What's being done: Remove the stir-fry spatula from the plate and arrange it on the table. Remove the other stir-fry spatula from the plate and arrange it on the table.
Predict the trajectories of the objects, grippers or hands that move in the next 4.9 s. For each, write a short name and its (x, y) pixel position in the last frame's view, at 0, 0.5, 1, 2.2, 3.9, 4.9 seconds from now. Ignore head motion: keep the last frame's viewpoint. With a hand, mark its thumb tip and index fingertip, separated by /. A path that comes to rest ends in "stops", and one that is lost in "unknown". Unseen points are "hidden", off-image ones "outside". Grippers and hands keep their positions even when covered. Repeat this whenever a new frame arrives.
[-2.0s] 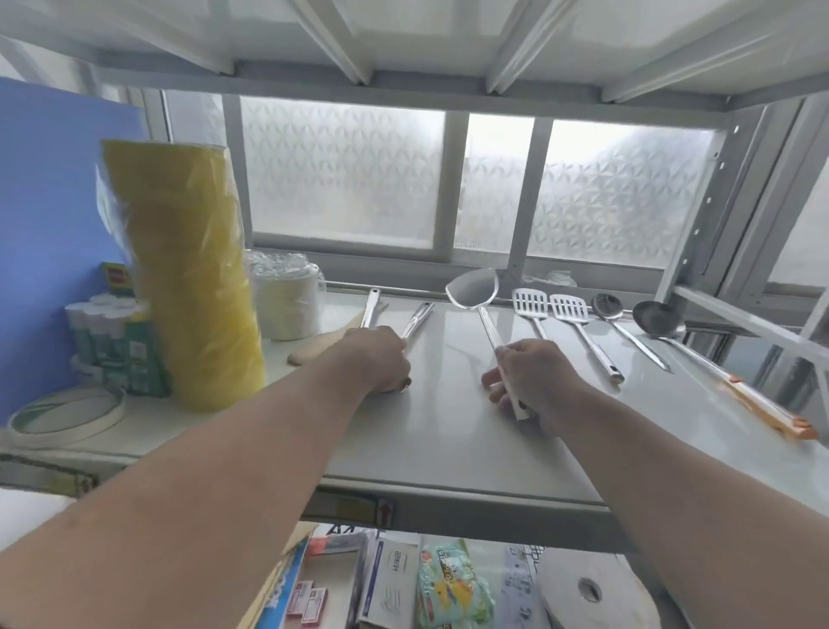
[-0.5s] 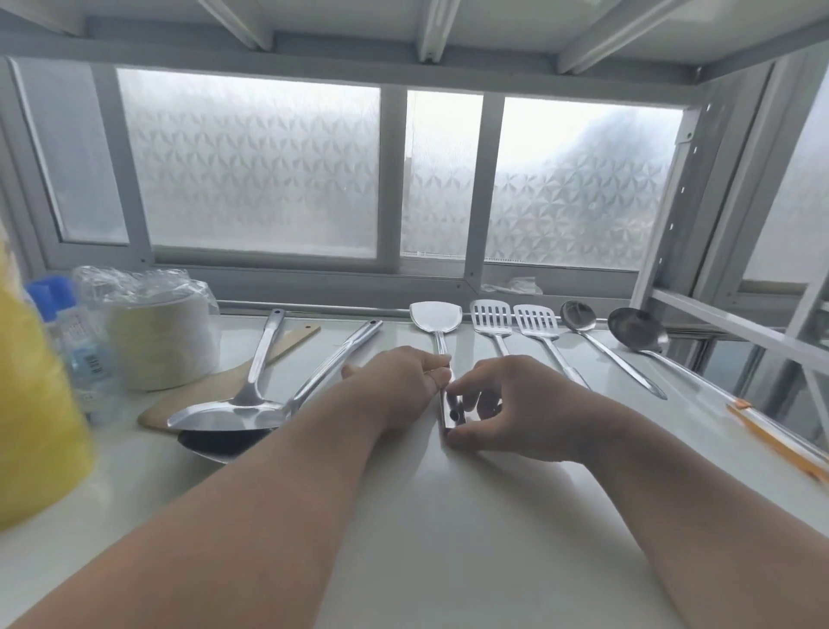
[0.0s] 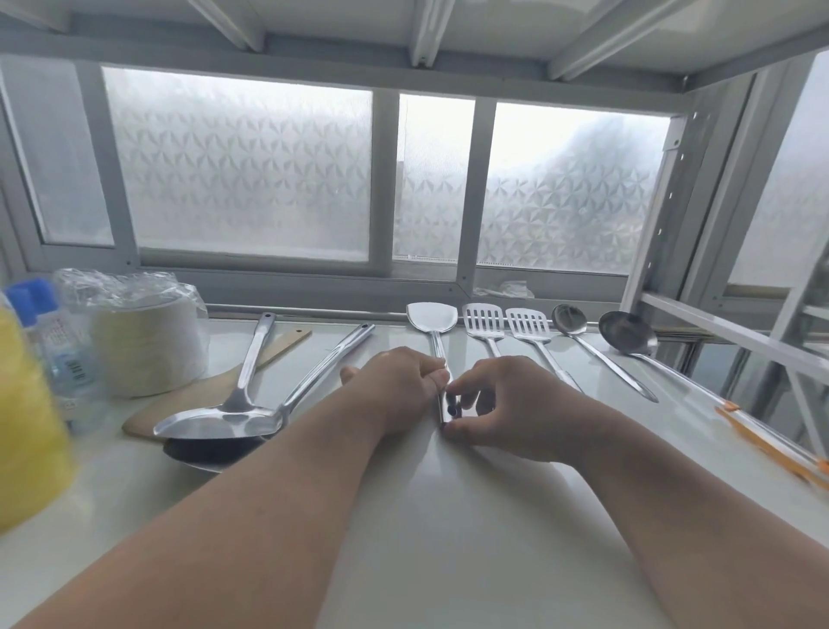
steel stir-fry spatula with thick handle: (438, 350) (438, 351) (419, 354) stops
steel stir-fry spatula: (242, 383) (242, 383) (242, 383) (179, 395) (347, 307) (359, 365)
left hand: (442, 365)/(448, 368) (445, 366)/(448, 353) (451, 350)/(456, 351) (191, 403)/(192, 422) (368, 336)/(375, 363) (368, 379)/(362, 378)
right hand: (446, 425)/(452, 411) (447, 423)/(452, 411) (436, 398)/(443, 360) (244, 444)/(262, 366) (347, 403)/(357, 453) (342, 415)/(342, 415)

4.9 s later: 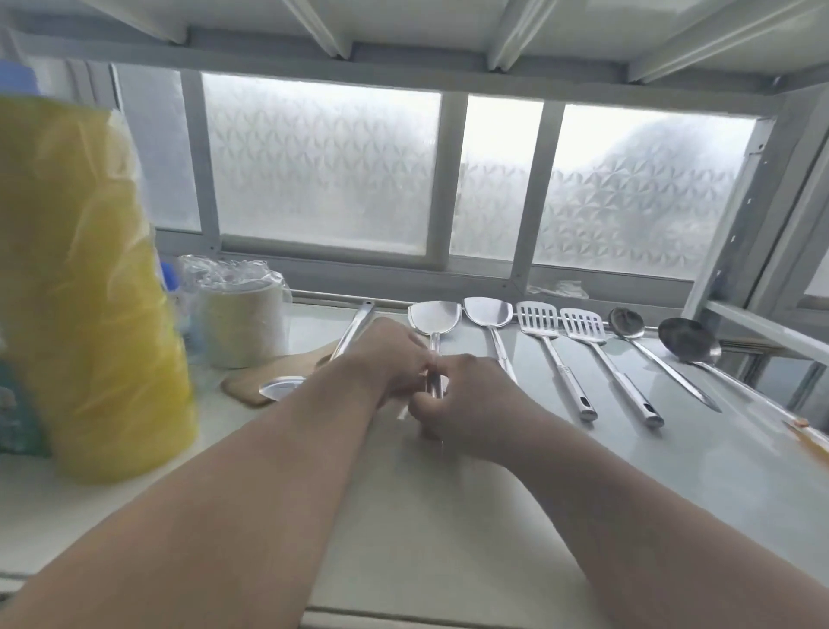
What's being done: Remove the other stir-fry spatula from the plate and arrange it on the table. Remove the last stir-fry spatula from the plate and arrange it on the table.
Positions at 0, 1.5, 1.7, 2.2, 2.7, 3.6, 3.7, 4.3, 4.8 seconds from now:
steel stir-fry spatula: (434, 353) (435, 343) (436, 342) (435, 342) (436, 342) (425, 338) stops
steel stir-fry spatula: (337, 353) (337, 353) (337, 353) (337, 353) (337, 353) (285, 376) (296, 365) (577, 391) (489, 407)
left hand: (434, 367)/(429, 365) (440, 358)/(441, 349) (441, 356)/(440, 348) (442, 354)/(440, 347) (440, 352)/(441, 347) (294, 402)/(308, 396) (305, 387)/(332, 371) (398, 302)/(441, 312) (451, 371)/(437, 386)
right hand: (419, 398)/(418, 397) (424, 406)/(432, 402) (424, 401)/(433, 402) (427, 400)/(435, 397) (426, 401)/(427, 388) (394, 453)/(395, 406) (423, 434)/(421, 379) (642, 392)/(655, 391) (492, 428)/(474, 469)

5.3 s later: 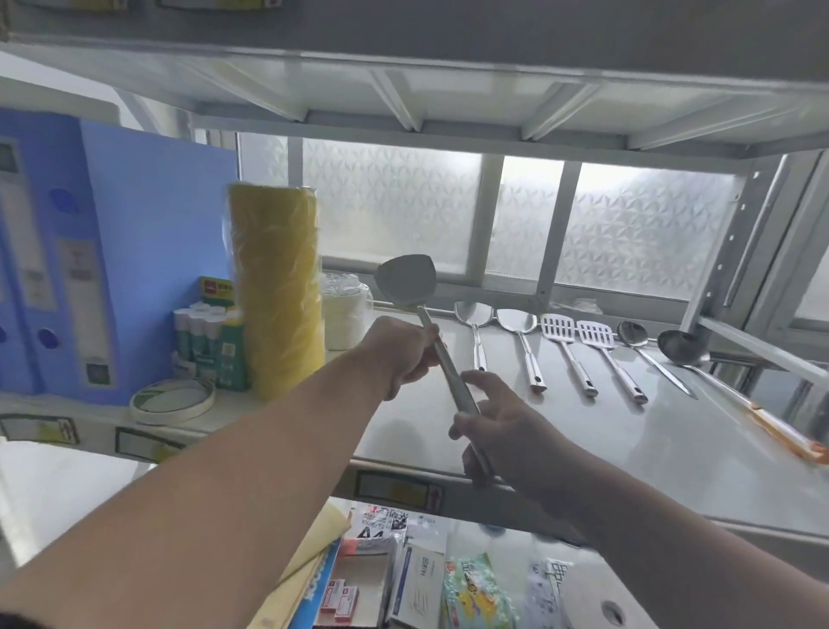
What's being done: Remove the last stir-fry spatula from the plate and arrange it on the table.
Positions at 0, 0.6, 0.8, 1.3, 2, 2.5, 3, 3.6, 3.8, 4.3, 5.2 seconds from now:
steel stir-fry spatula: (443, 357) (435, 327) (433, 331) (433, 331) (427, 331) (429, 331) (434, 326) (432, 326) (432, 326) (429, 325) (423, 325)
wooden spatula: hidden hidden hidden (415, 340) (391, 383) stops
left hand: (435, 332)/(438, 342) (437, 330)/(432, 332) (433, 332)/(432, 334) (407, 346)/(407, 343) (393, 354)/(381, 332) (436, 351)/(434, 350) (441, 345)/(442, 345) (436, 344)/(437, 343) stops
right hand: (457, 410)/(457, 376) (435, 338)/(427, 340) (433, 343)/(424, 344) (431, 359)/(449, 374) (432, 363)/(447, 375) (435, 372)/(438, 376) (436, 369)/(436, 373) (434, 369)/(435, 372) (433, 367)/(434, 372) (431, 366)/(422, 364) (431, 365)/(421, 363)

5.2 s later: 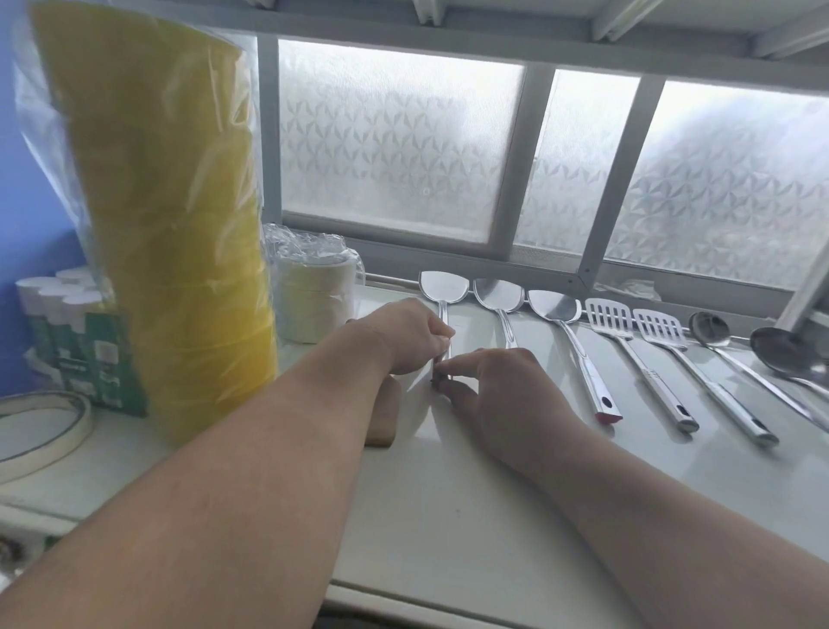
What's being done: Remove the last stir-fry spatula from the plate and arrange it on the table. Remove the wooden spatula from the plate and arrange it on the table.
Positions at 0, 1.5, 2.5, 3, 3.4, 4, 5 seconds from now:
wooden spatula: (385, 399) (385, 399) (357, 374) (518, 345) (508, 343) (373, 408) (383, 348)
left hand: (447, 339)/(455, 332) (445, 340)/(454, 334) (351, 430)/(331, 398) (437, 337)/(403, 321) (449, 320)/(421, 334) (386, 391)/(360, 390) (373, 371)/(380, 379)
right hand: (447, 375)/(431, 371) (449, 373)/(432, 371) (507, 482)/(493, 444) (635, 418)/(667, 296) (554, 438)/(602, 478) (354, 574)/(369, 563) (353, 413)/(352, 405)

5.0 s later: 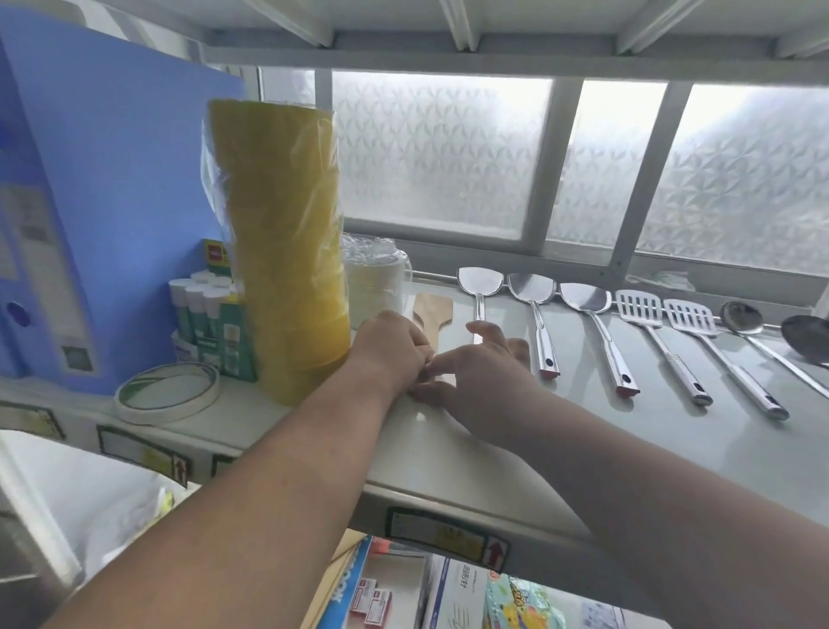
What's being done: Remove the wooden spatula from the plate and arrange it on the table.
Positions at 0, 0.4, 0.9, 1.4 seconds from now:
right hand: (411, 380)/(408, 375) (421, 365)/(419, 353) (428, 362)/(430, 351) (422, 359)/(428, 353)

